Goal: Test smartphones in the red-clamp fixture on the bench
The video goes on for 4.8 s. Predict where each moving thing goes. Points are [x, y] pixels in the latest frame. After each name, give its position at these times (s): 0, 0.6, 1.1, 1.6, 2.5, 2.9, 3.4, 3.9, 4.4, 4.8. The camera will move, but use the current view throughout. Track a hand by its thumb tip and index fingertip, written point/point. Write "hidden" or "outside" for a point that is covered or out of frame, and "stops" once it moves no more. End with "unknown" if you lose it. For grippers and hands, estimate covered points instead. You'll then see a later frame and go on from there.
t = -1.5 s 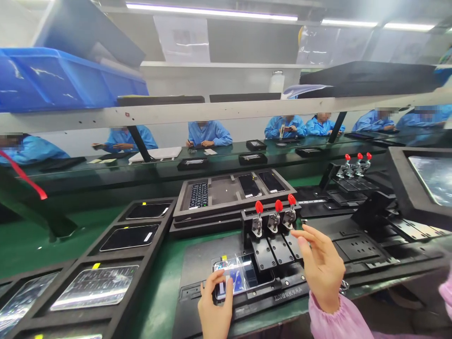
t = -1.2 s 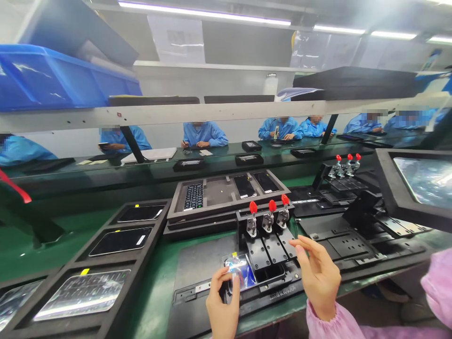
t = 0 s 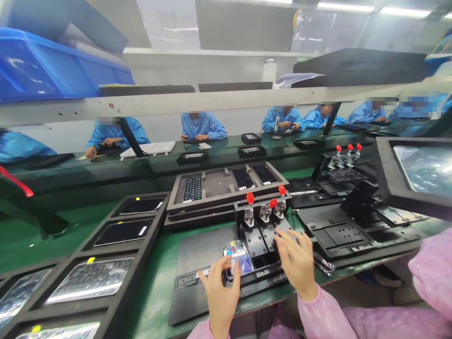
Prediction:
red toggle clamp handle: [273, 203] [273, 228] [268, 223] stops
left hand: [236, 266]/[232, 259] [235, 267]/[232, 260] [236, 268]/[233, 258] [234, 273]/[228, 253] [200, 270]/[197, 266] [181, 268]/[176, 275] [182, 269]/[176, 275] [181, 268]/[177, 274] [181, 268]/[178, 274] [185, 272]/[182, 271]
right hand: [282, 243]/[276, 235] [276, 240]/[270, 235] [271, 252]/[271, 236] [255, 265]/[251, 261] unknown

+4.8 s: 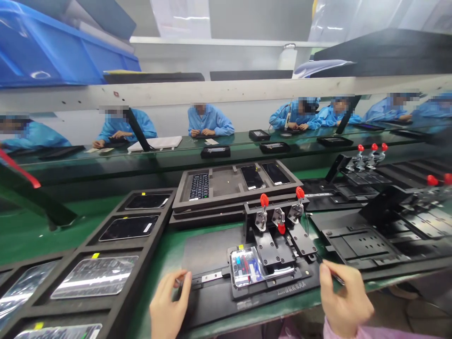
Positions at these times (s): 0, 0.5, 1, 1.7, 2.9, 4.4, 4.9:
smartphone with yellow sticker: [246, 266] [247, 267] [247, 267] [263, 265] [268, 268] stops
red toggle clamp handle: [281, 228] [283, 227] [286, 199] [283, 196] stops
red toggle clamp handle: [300, 192] [300, 192] [300, 192] [299, 189] [298, 224] stops
black sliding phone holder: [251, 285] [251, 286] [252, 286] [276, 276] [280, 277] stops
left hand: [191, 276]/[188, 275] [226, 278]/[230, 264] [228, 275]/[233, 260] [246, 269]/[250, 258] [243, 276]/[253, 259] [225, 269]/[226, 259] [227, 272]/[229, 263]
right hand: [319, 264]/[322, 262] [280, 227]/[282, 211] [291, 215]/[293, 194] [302, 194]/[297, 184] [316, 250]/[307, 234] [323, 268]/[320, 261] [323, 269]/[319, 265]

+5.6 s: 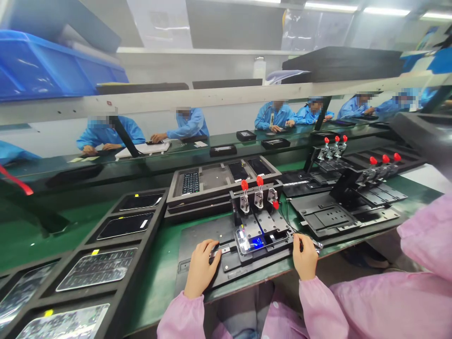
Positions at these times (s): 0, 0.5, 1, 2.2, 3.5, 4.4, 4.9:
smartphone with yellow sticker: [252, 241] [252, 241] [252, 241] [197, 259] [197, 261] [201, 259] [201, 259]
red toggle clamp handle: [275, 204] [275, 204] [279, 202] [283, 190] stops
black sliding phone holder: [263, 249] [263, 249] [262, 250] [194, 276] stops
left hand: [219, 251]/[220, 243] [218, 250]/[219, 243] [232, 248]/[236, 237] [169, 274]/[167, 257] [160, 276]/[156, 262] stops
right hand: [296, 238]/[294, 237] [297, 234]/[295, 234] [276, 201]/[274, 198] [214, 256]/[211, 242] [201, 276]/[206, 254] [222, 242]/[221, 230] [223, 247]/[218, 233]

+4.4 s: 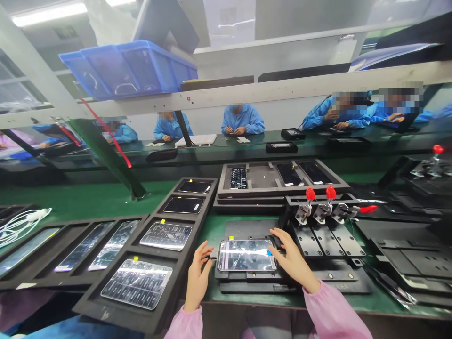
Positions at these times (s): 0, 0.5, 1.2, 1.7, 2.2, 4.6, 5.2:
smartphone with yellow sticker: [246, 255] [246, 255] [246, 255] [245, 256] [241, 256] [263, 176] [263, 176]
smartphone with white label: [289, 174] [289, 174] [289, 174] [289, 174] [289, 174] hidden [261, 254]
right hand: [272, 246]/[270, 232] [271, 251]/[267, 235] [272, 251]/[266, 236] [270, 246]/[261, 232] [238, 277]/[226, 234] [267, 151]/[275, 142] [263, 281]/[275, 236]

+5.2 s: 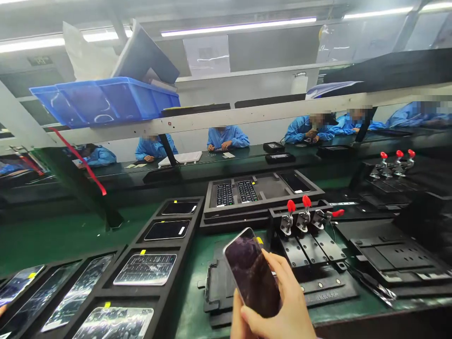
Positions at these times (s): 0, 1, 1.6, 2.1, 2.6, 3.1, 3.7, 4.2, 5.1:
smartphone with white label: [252, 273] [281, 298] [278, 296] [276, 292] [275, 292] [277, 295] [280, 299] [278, 302] [276, 306]
left hand: [245, 314]/[246, 276] outside/[271, 274] [282, 330]/[266, 270] [275, 326]/[262, 269] [274, 321]/[260, 267] [275, 319]/[262, 276] [289, 320]/[264, 278] unknown
right hand: [252, 304]/[260, 252] [304, 309]/[296, 268] [302, 314]/[292, 268] [301, 315]/[291, 267] [297, 308]/[291, 267] [290, 295]/[293, 266] [295, 292]/[295, 265] [300, 317]/[291, 265] [299, 318]/[288, 265]

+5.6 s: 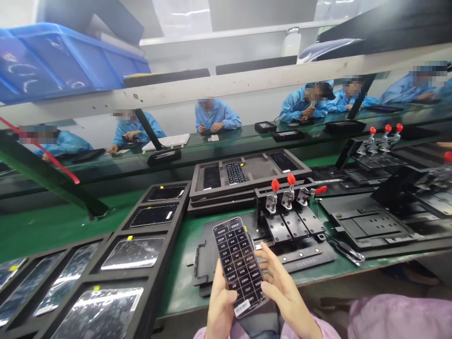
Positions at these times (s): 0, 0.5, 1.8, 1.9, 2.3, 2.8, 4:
smartphone with white label: [240, 266] [232, 269] [221, 255] [222, 255] [222, 256] [231, 252] [241, 250]
black sliding phone holder: [207, 263] [207, 263] [207, 263] [207, 263] [207, 263] [219, 263] [233, 253]
left hand: [234, 289]/[231, 249] [228, 289]/[219, 251] [186, 276]/[184, 267] [187, 273]/[184, 263] [192, 251]/[191, 239] [212, 241]/[215, 236] [208, 236]/[218, 227]
right hand: [265, 281]/[262, 245] [256, 293]/[260, 244] [246, 269]/[226, 228] [247, 266]/[226, 229] [248, 266]/[229, 233] [255, 262]/[261, 236] [255, 272]/[247, 269]

